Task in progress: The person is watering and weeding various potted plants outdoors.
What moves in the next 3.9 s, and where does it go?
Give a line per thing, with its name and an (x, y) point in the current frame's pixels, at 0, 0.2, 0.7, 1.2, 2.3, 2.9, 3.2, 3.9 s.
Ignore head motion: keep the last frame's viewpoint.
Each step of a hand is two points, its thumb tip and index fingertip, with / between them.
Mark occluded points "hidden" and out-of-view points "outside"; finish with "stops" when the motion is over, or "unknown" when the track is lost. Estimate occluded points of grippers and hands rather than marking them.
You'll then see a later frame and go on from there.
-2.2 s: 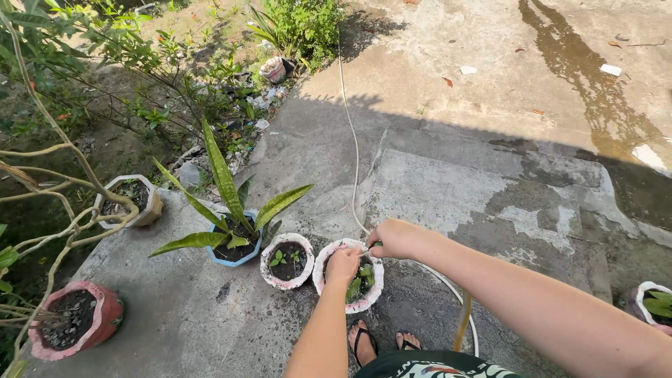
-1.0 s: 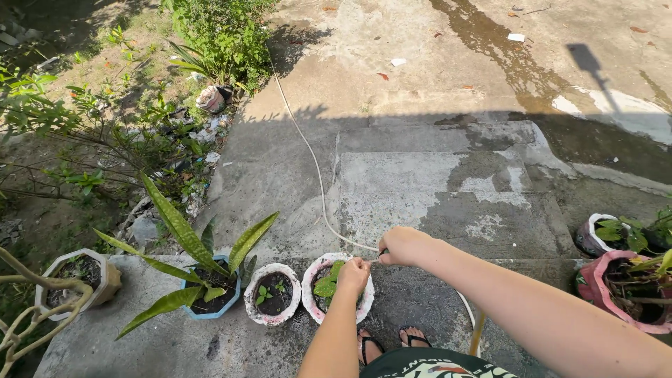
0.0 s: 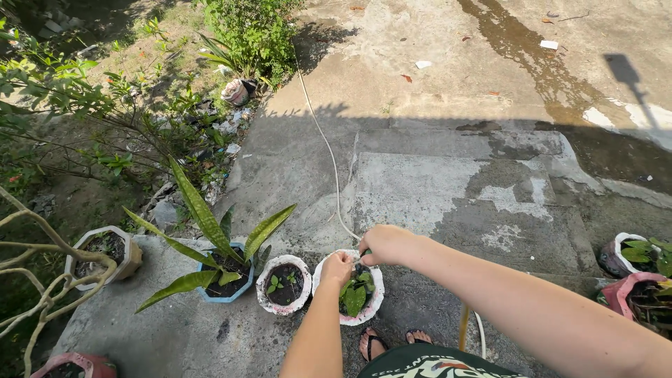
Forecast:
garden hose: (464, 325) (468, 326) (467, 325) (471, 331) (468, 331) (486, 336) (492, 340) (464, 325)
left hand: (353, 257)/(349, 262) (349, 271)/(347, 273) (351, 263)/(349, 267) (349, 268)/(347, 272) (354, 271)/(351, 273) (365, 276)/(364, 277) (374, 272)/(374, 273) (349, 262)/(347, 264)
right hand: (368, 264)/(364, 253) (370, 266)/(368, 256) (366, 268)/(365, 257) (368, 274)/(365, 264) (370, 277)/(367, 266) (389, 277)/(388, 267) (395, 276)/(396, 268) (365, 267)/(361, 255)

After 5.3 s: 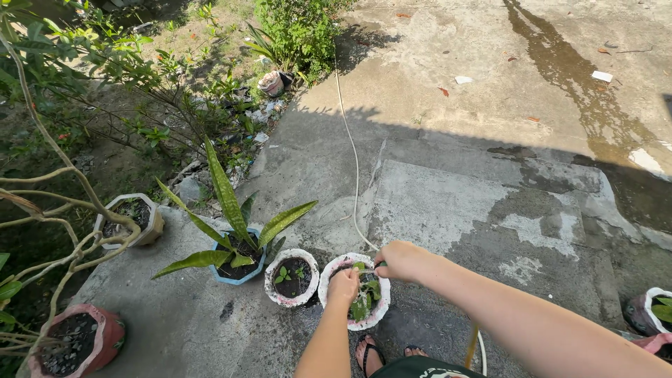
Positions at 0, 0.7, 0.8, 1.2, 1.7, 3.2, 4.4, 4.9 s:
garden hose: (472, 344) (471, 345) (471, 344) (461, 341) (459, 341) (501, 330) (493, 344) (512, 336)
left hand: (356, 268)/(355, 274) (356, 269)/(352, 272) (354, 270)/(351, 272) (348, 274)/(345, 274) (349, 265)/(348, 267) (375, 248)/(373, 250) (375, 284)/(374, 288) (368, 272)/(367, 276)
right hand: (379, 277)/(376, 267) (372, 282)/(373, 274) (373, 279)/(373, 273) (366, 278)/(365, 269) (361, 277)/(359, 268) (406, 261)/(404, 253) (396, 285)/(390, 273) (400, 287)/(393, 276)

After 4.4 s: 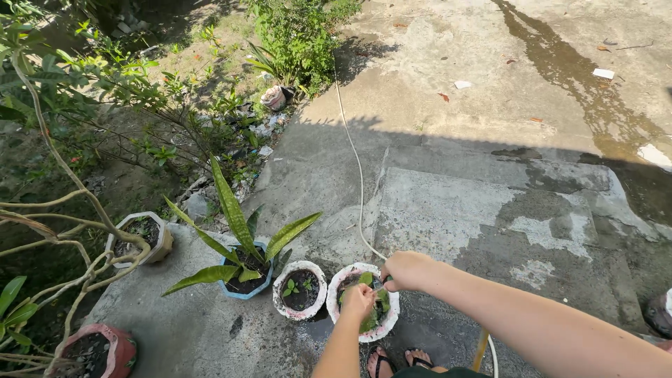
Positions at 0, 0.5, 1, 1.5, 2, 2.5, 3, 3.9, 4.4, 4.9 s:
garden hose: (482, 347) (500, 339) (521, 338) (511, 299) (442, 295) (360, 295) (357, 307) (359, 289) (328, 251) (304, 185)
left hand: (371, 290)/(370, 294) (364, 277)/(363, 281) (387, 283)/(383, 284) (374, 243)/(376, 246) (319, 246)/(324, 253) (306, 243)/(307, 244) (302, 248)/(301, 251) (293, 239)/(296, 242) (265, 204)/(266, 211) (257, 214)/(254, 220)
right hand: (388, 289)/(383, 277) (391, 290)/(384, 279) (415, 277)/(410, 268) (396, 240)/(391, 231) (329, 240)/(327, 231) (294, 233)/(295, 222) (291, 248)/(295, 238) (271, 240)/(273, 229) (246, 199)/(251, 191) (219, 203)/(228, 196)

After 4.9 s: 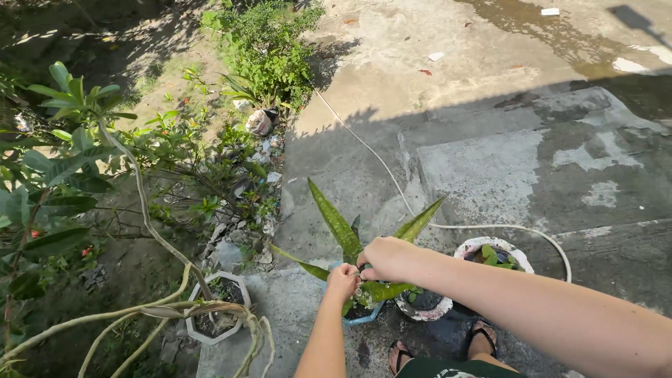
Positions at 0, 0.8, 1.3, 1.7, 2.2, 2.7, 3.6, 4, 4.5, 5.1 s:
garden hose: (462, 227) (470, 234) (470, 238) (479, 307) (511, 309) (488, 310) (416, 341) (434, 357) (418, 332) (394, 302)
left hand: (360, 267)/(359, 274) (338, 281)/(337, 290) (325, 316)/(323, 314) (357, 249)/(357, 253) (372, 252)/(372, 256) (368, 248)/(369, 252) (335, 276)/(336, 281) (356, 285)/(358, 291) (337, 255)/(336, 260) (302, 238)/(301, 244)
right hand: (370, 278)/(367, 265) (352, 300)/(347, 287) (340, 307)/(336, 294) (368, 257)/(364, 245) (407, 258)/(401, 245) (397, 252)/(395, 242) (337, 284)/(340, 269) (363, 292)/(366, 279) (322, 262)/(324, 250) (287, 240)/(288, 228)

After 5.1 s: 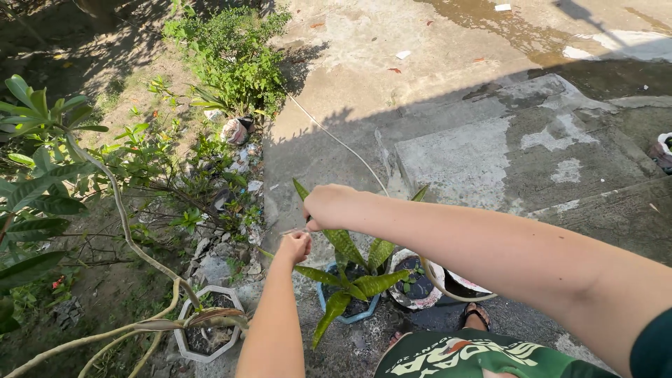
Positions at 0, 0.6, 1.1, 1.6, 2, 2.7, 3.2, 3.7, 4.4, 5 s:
garden hose: (430, 277) (445, 270) (456, 276) (473, 223) (487, 227) (487, 223) (455, 296) (452, 298) (462, 314) (458, 319)
left hand: (310, 233)/(309, 240) (320, 234)/(319, 238) (344, 224)/(344, 229) (344, 292)/(342, 288) (333, 328)/(335, 332) (354, 318)/(349, 315) (351, 277)/(349, 276) (361, 259)/(358, 261) (370, 265)/(368, 266) (373, 267)/(370, 266)
right hand: (313, 232)/(310, 220) (333, 231)/(332, 220) (352, 227)/(348, 216) (349, 310)/(342, 296) (367, 334)/(360, 320) (384, 318)/(383, 305) (378, 264)/(380, 253) (376, 261)/(373, 250) (390, 265)/(387, 254) (382, 277)/(378, 265)

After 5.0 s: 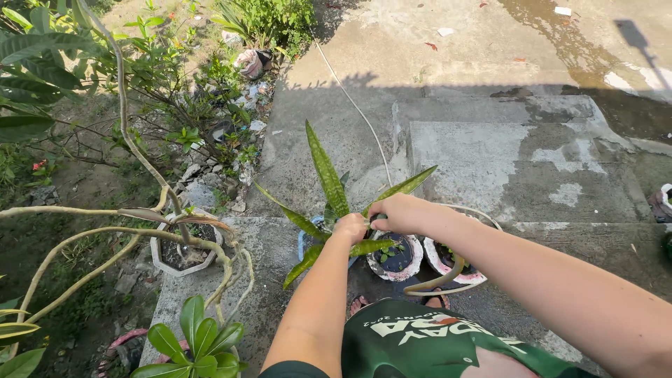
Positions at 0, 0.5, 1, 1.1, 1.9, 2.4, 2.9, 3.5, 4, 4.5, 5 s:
garden hose: (441, 279) (450, 289) (447, 288) (455, 294) (443, 274) (445, 227) (452, 217) (466, 216) (467, 203) (455, 203) (437, 227)
left hand: (367, 224)/(364, 223) (363, 215)/(361, 214) (359, 221)/(357, 221) (359, 222)/(357, 222) (351, 211)/(348, 212) (342, 161)/(340, 163) (347, 160)/(345, 162) (343, 168)/(342, 169) (348, 173)/(348, 174) (337, 176)/(336, 178) (339, 203)/(340, 207)
right hand: (378, 227)/(376, 217) (391, 218)/(383, 211) (383, 230)/(376, 217) (394, 231)/(389, 220) (370, 217)/(373, 208) (370, 162)/(368, 154) (373, 159)/(368, 153) (386, 169)/(381, 163) (376, 171)/(367, 165) (362, 173)/(354, 167) (350, 206)/(344, 196)

